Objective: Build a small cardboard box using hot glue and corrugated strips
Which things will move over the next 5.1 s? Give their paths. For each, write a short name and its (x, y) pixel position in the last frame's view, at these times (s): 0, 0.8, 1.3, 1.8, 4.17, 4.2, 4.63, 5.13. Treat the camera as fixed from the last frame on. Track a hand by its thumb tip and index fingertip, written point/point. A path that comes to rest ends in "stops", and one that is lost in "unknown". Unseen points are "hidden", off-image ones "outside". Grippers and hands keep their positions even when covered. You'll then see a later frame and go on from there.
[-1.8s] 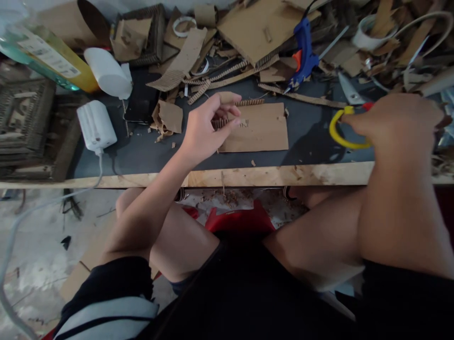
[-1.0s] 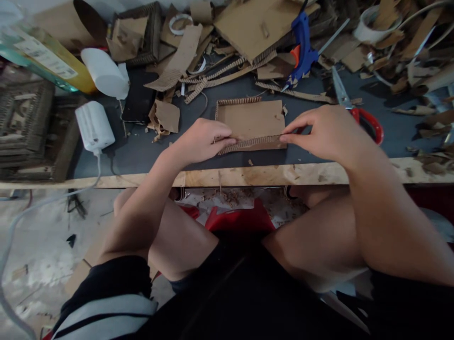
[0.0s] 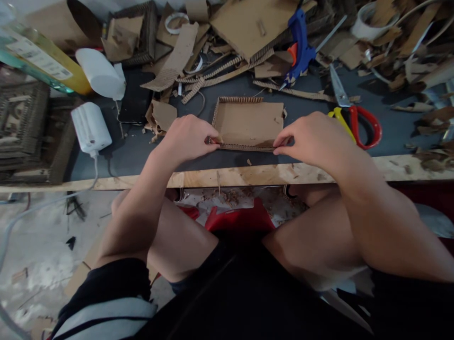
shallow cardboard box base: (249, 124) (249, 124) (249, 124) (249, 124) (250, 117) (251, 118) (258, 115) (261, 113)
corrugated cardboard strip: (245, 147) (246, 147) (247, 145) (247, 144) (199, 97) stops
blue hot glue gun: (299, 47) (299, 47) (299, 47) (299, 47) hidden hidden (307, 79) (295, 100)

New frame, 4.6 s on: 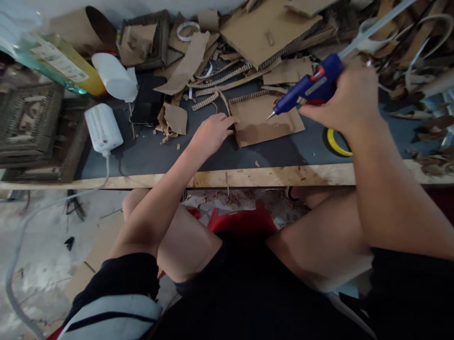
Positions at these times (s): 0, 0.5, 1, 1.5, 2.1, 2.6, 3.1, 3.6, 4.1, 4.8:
blue hot glue gun: (314, 87) (302, 106) (280, 104) (272, 110) (276, 109) (282, 107) (295, 105) (320, 96) (299, 103) (301, 104)
right hand: (300, 105)/(310, 89) (294, 109)/(303, 82) (280, 117)/(284, 102) (275, 119)/(276, 107) (282, 116)/(285, 109) (288, 114)/(287, 110) (298, 113)/(301, 108) (320, 109)/(326, 101) (299, 115)/(308, 105) (308, 113)/(309, 108)

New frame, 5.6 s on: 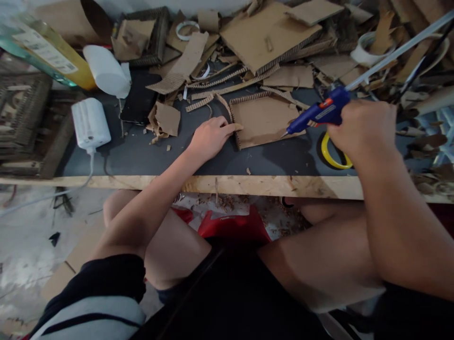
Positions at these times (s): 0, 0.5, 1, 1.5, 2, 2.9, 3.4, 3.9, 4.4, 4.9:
shallow cardboard box base: (267, 119) (246, 127) (246, 127) (245, 128) (249, 126) (248, 122) stops
blue hot glue gun: (321, 110) (348, 99) (297, 112) (296, 111) (297, 112) (297, 108) (300, 109) (315, 106) (324, 106) (367, 76)
left hand: (226, 130)/(235, 128) (193, 128)/(207, 112) (187, 126)/(194, 105) (204, 130)/(225, 130) (211, 130)/(226, 129) stops
right hand: (329, 120)/(337, 113) (337, 114)/(353, 104) (295, 120)/(306, 104) (291, 122)/(305, 105) (293, 121)/(303, 101) (299, 119)/(306, 106) (301, 118)/(307, 108) (315, 118)/(321, 109) (325, 116)/(336, 111) (341, 90)/(370, 73)

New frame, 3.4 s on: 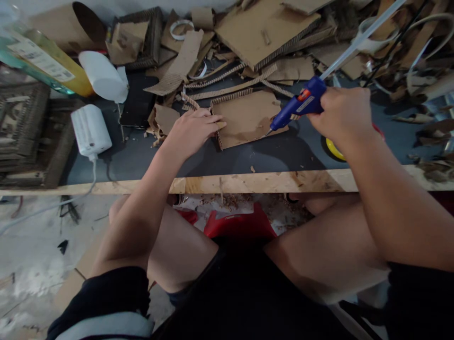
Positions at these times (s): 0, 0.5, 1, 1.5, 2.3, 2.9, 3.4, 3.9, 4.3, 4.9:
blue hot glue gun: (302, 103) (318, 99) (328, 97) (373, 64) (271, 105) (265, 108) (269, 107) (274, 105) (278, 103) (286, 99)
left hand: (214, 128)/(225, 127) (215, 128)/(226, 127) (214, 127)/(225, 127) (214, 129)/(227, 127) (224, 128)/(238, 123) (224, 128)/(237, 124) (223, 130)/(234, 126) (221, 129)/(229, 130) (224, 128)/(233, 126) (219, 128)/(231, 124)
right hand: (304, 112)/(310, 101) (319, 111)/(324, 101) (329, 108)/(340, 102) (345, 79)/(376, 60) (271, 117)/(280, 103) (269, 118)/(274, 109) (274, 114)/(278, 106) unknown

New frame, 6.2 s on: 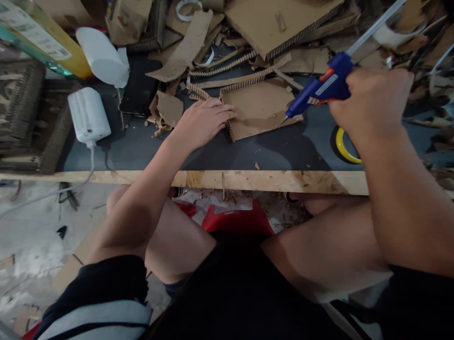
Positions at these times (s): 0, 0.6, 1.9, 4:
shallow cardboard box base: (260, 109) (261, 110) (260, 110) (252, 119)
corrugated cardboard strip: (200, 92) (200, 92) (200, 92) (215, 95)
blue hot glue gun: (323, 85) hidden (336, 81) (363, 83)
left hand: (224, 122)/(238, 118) (224, 121)/(237, 118) (224, 122)/(239, 118) (222, 100)/(218, 106)

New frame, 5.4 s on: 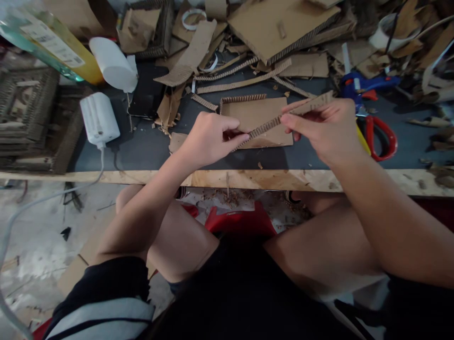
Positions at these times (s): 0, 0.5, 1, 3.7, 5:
corrugated cardboard strip: (273, 123) (256, 141) (255, 144) (248, 143) (253, 142)
left hand: (248, 136)/(250, 137) (235, 138)/(238, 144) (236, 142)/(241, 145) unknown
right hand: (270, 118)/(281, 114) (284, 134)/(277, 138) (282, 134)/(274, 142) (266, 137)/(259, 144) (268, 137)/(265, 143)

